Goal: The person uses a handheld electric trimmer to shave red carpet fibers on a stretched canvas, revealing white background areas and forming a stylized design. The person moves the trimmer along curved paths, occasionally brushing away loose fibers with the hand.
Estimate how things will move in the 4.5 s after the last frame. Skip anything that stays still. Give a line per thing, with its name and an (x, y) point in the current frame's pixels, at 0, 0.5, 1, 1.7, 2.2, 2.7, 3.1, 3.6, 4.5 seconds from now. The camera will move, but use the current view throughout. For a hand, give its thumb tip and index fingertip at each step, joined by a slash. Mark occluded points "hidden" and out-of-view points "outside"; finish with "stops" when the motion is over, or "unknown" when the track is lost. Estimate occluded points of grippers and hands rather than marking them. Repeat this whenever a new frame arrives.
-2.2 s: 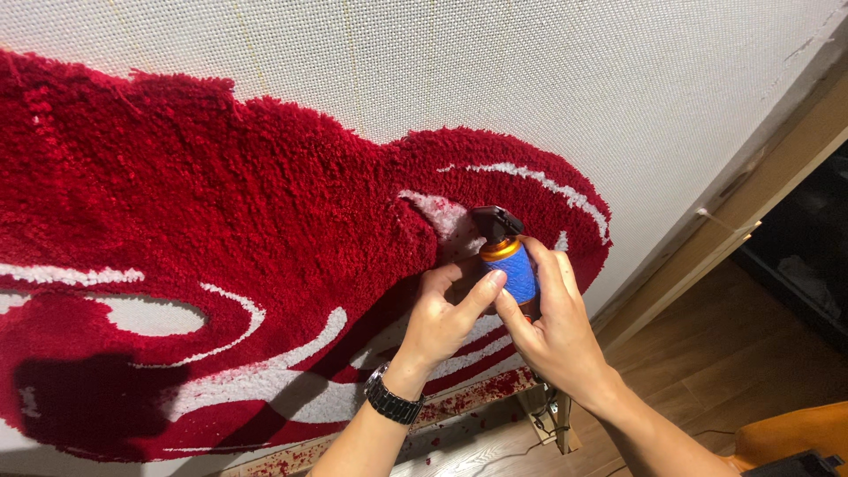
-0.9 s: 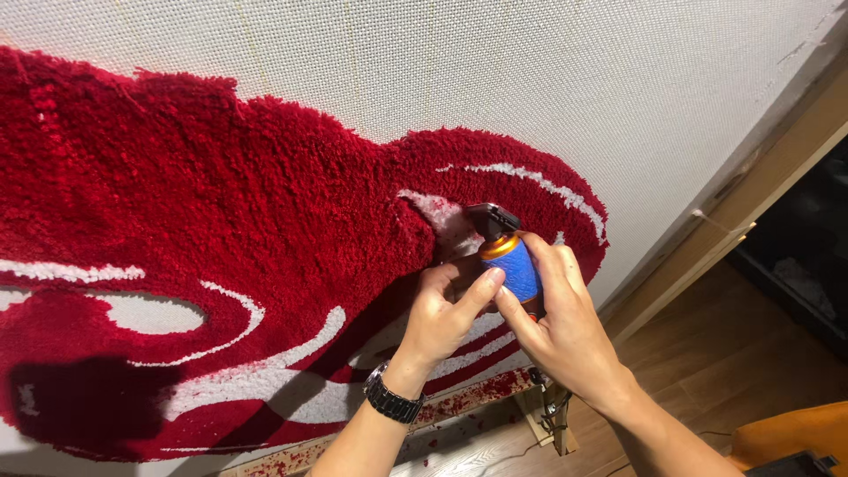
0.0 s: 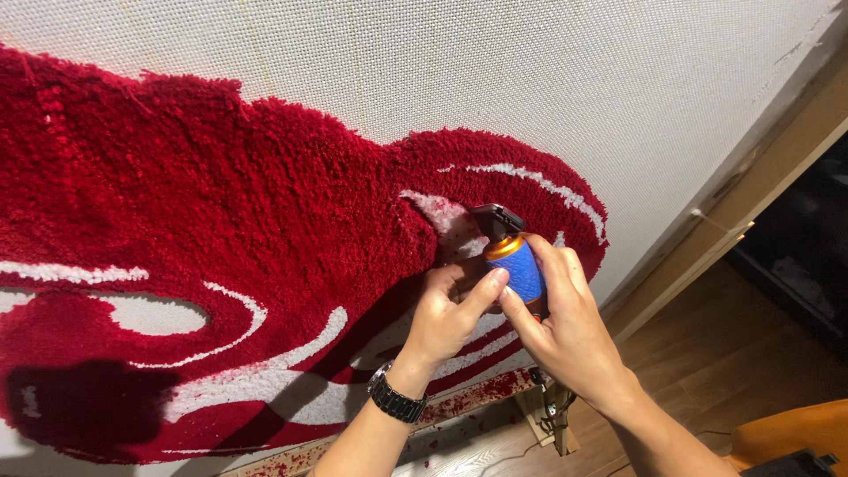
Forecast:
electric trimmer with blue grip: (517, 272) (510, 268) (516, 270) (506, 264) (499, 262) (494, 259) (524, 274) (541, 292) (556, 321)
left hand: (501, 277)/(505, 262) (492, 274)/(487, 264) (501, 274)/(509, 256) (488, 268)/(489, 259) (482, 265)/(487, 249) (476, 265)/(486, 250) (498, 288)/(495, 265) (513, 294)/(523, 264) (527, 326)/(533, 302)
right hand: (503, 292)/(521, 240) (497, 288)/(515, 234) (502, 291)/(519, 238) (491, 285)/(510, 230) (485, 283)/(504, 225) (478, 285)/(497, 224) (514, 292)/(519, 239) (546, 276)/(502, 274) (561, 313)/(549, 293)

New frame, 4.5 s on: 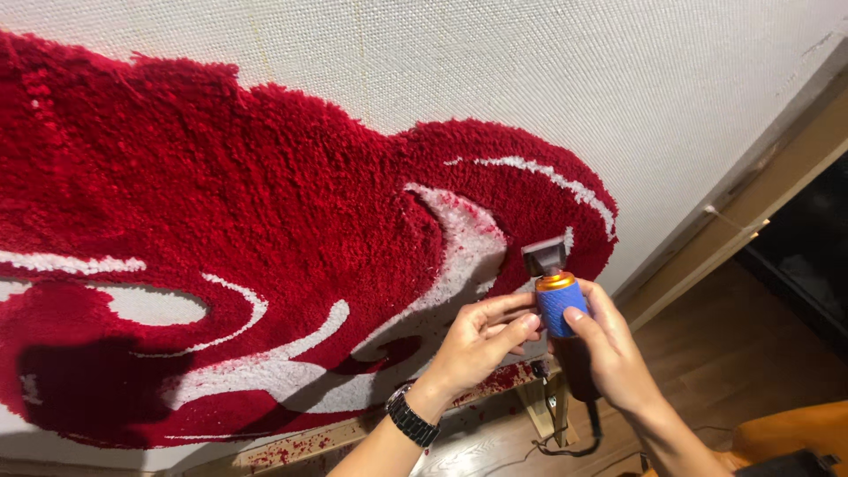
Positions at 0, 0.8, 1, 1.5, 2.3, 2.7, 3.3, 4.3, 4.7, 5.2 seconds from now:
electric trimmer with blue grip: (563, 318) (513, 337) (507, 338) (505, 337) (508, 325) (512, 322) (515, 318) (518, 310) (523, 307) (526, 302)
left hand: (533, 323)/(540, 298) (509, 322)/(503, 318) (502, 321)/(485, 318) (500, 319)/(475, 317) (510, 311)/(487, 311) (517, 307)/(490, 305) (524, 302)/(500, 304) (519, 293)/(512, 305) (521, 285)/(516, 301) (508, 284)/(499, 290)
right hand: (569, 311)/(556, 289) (516, 332)/(510, 313) (511, 333)/(503, 319) (507, 330)/(500, 316) (517, 317)/(506, 308) (514, 316)/(504, 304) (522, 311)/(512, 298) (526, 303)/(513, 292) (525, 300)/(513, 288) (531, 295)/(523, 277)

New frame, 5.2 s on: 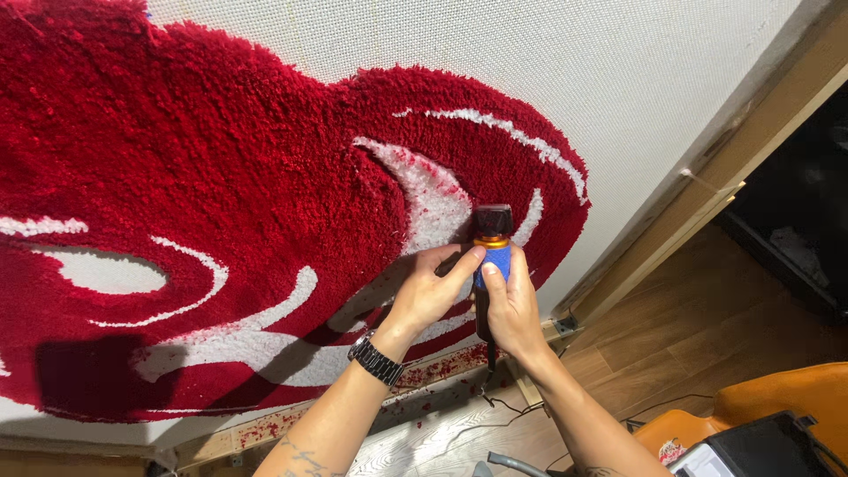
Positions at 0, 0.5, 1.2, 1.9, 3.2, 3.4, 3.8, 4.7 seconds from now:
electric trimmer with blue grip: (493, 269) (494, 263) (495, 258) (514, 263) (487, 288) (487, 285) (488, 278) (493, 266)
left hand: (471, 250)/(466, 258) (470, 248)/(463, 253) (487, 232)/(468, 237) (516, 259)/(494, 255) (477, 271)/(476, 295) (479, 268)/(477, 292) (476, 262)/(471, 287) (483, 253)/(456, 262)
right hand: (498, 262)/(492, 246) (498, 259)/(496, 237) (490, 253)/(497, 227) (508, 259)/(523, 227) (490, 279)/(478, 268) (490, 277)/(477, 266) (489, 272)/(478, 261) (495, 259)/(495, 240)

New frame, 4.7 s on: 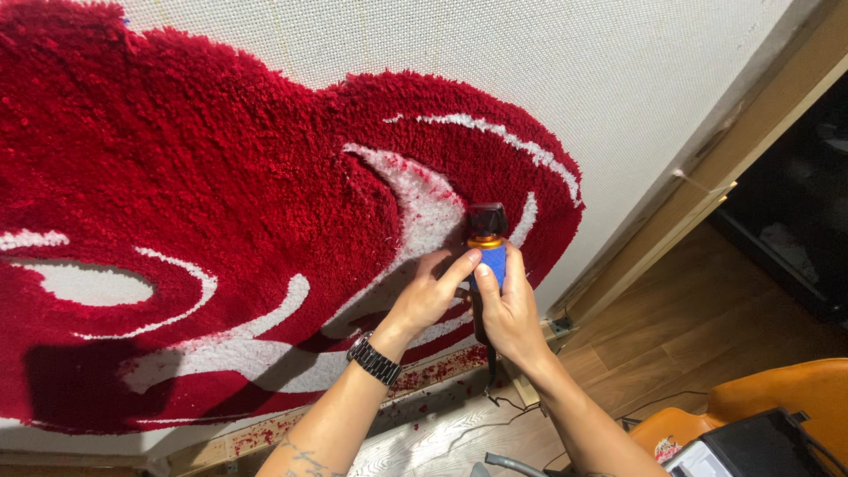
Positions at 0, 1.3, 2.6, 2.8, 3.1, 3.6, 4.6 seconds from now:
electric trimmer with blue grip: (488, 270) (489, 263) (485, 317) (487, 314) (490, 309) (486, 304) (483, 298)
left hand: (477, 258)/(450, 265) (480, 247)/(477, 260) (484, 310)/(479, 298) (490, 298)/(475, 293) (495, 292)/(474, 289) (481, 283)/(443, 286) (480, 275)/(441, 280)
right hand: (489, 263)/(488, 244) (482, 259)/(491, 231) (471, 320)/(475, 285) (478, 310)/(468, 291) (481, 305)/(466, 294) (480, 299)/(465, 292) (477, 294)/(464, 288)

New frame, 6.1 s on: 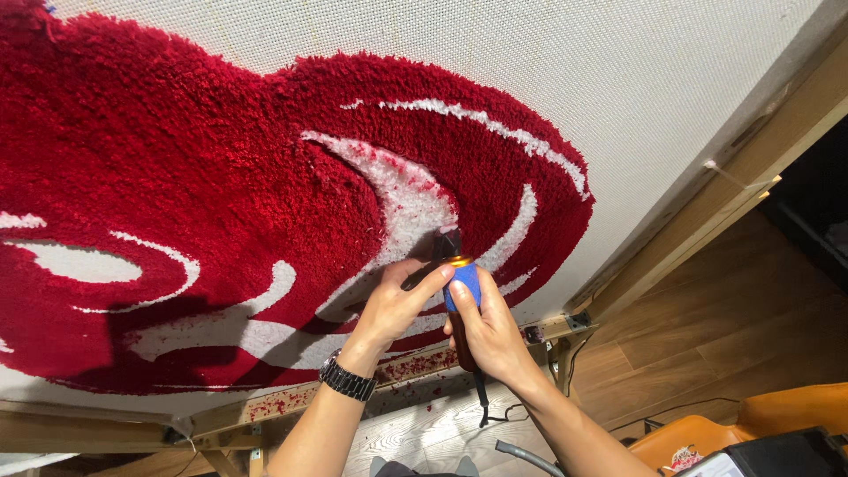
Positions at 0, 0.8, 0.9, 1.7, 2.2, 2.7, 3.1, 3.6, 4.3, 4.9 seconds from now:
electric trimmer with blue grip: (462, 290) (463, 289) (463, 289) (466, 287) (465, 300) (459, 296) (460, 291) (462, 286) (467, 277) (469, 268)
left hand: (452, 262)/(428, 265) (446, 267)/(420, 266) (446, 266)/(420, 265) (455, 263)/(433, 261) (460, 280)/(456, 276) (453, 276)/(457, 277) (452, 270)/(439, 264) (451, 261)/(438, 262) (452, 252)/(439, 254) (458, 244)/(451, 244)
right hand: (458, 282)/(445, 278) (460, 283)/(444, 282) (460, 282)/(444, 281) (461, 280)/(445, 275) (459, 303)/(456, 279) (446, 301)/(453, 273) (447, 295)/(454, 266) (452, 290)/(466, 260) (455, 281)/(470, 249) (457, 275)/(479, 239)

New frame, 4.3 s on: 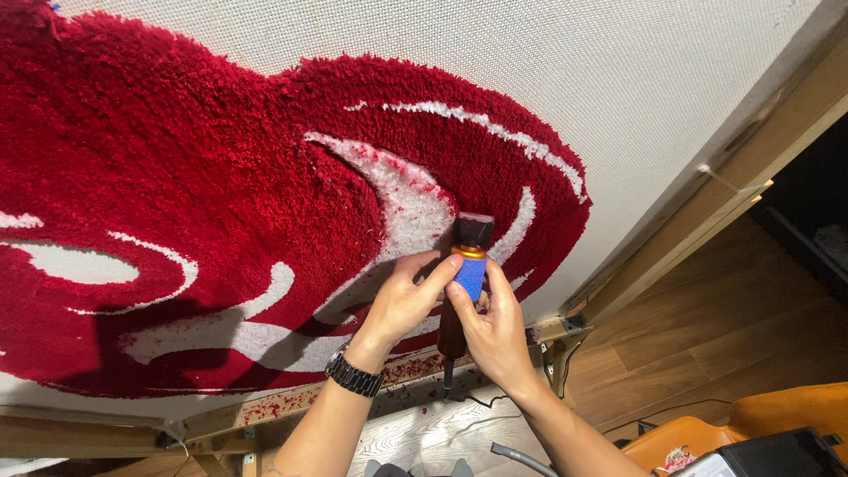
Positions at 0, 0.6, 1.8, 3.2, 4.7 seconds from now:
electric trimmer with blue grip: (466, 280) (469, 270) (515, 280) (470, 288) (473, 280)
left hand: (451, 254)/(438, 256) (458, 246)/(450, 246) (452, 235)/(462, 221) (463, 272)/(461, 272) (460, 258)/(463, 265)
right hand: (455, 283)/(469, 252) (456, 277)/(478, 242) (514, 275)/(517, 247) (459, 283)/(448, 283) (468, 274)/(451, 284)

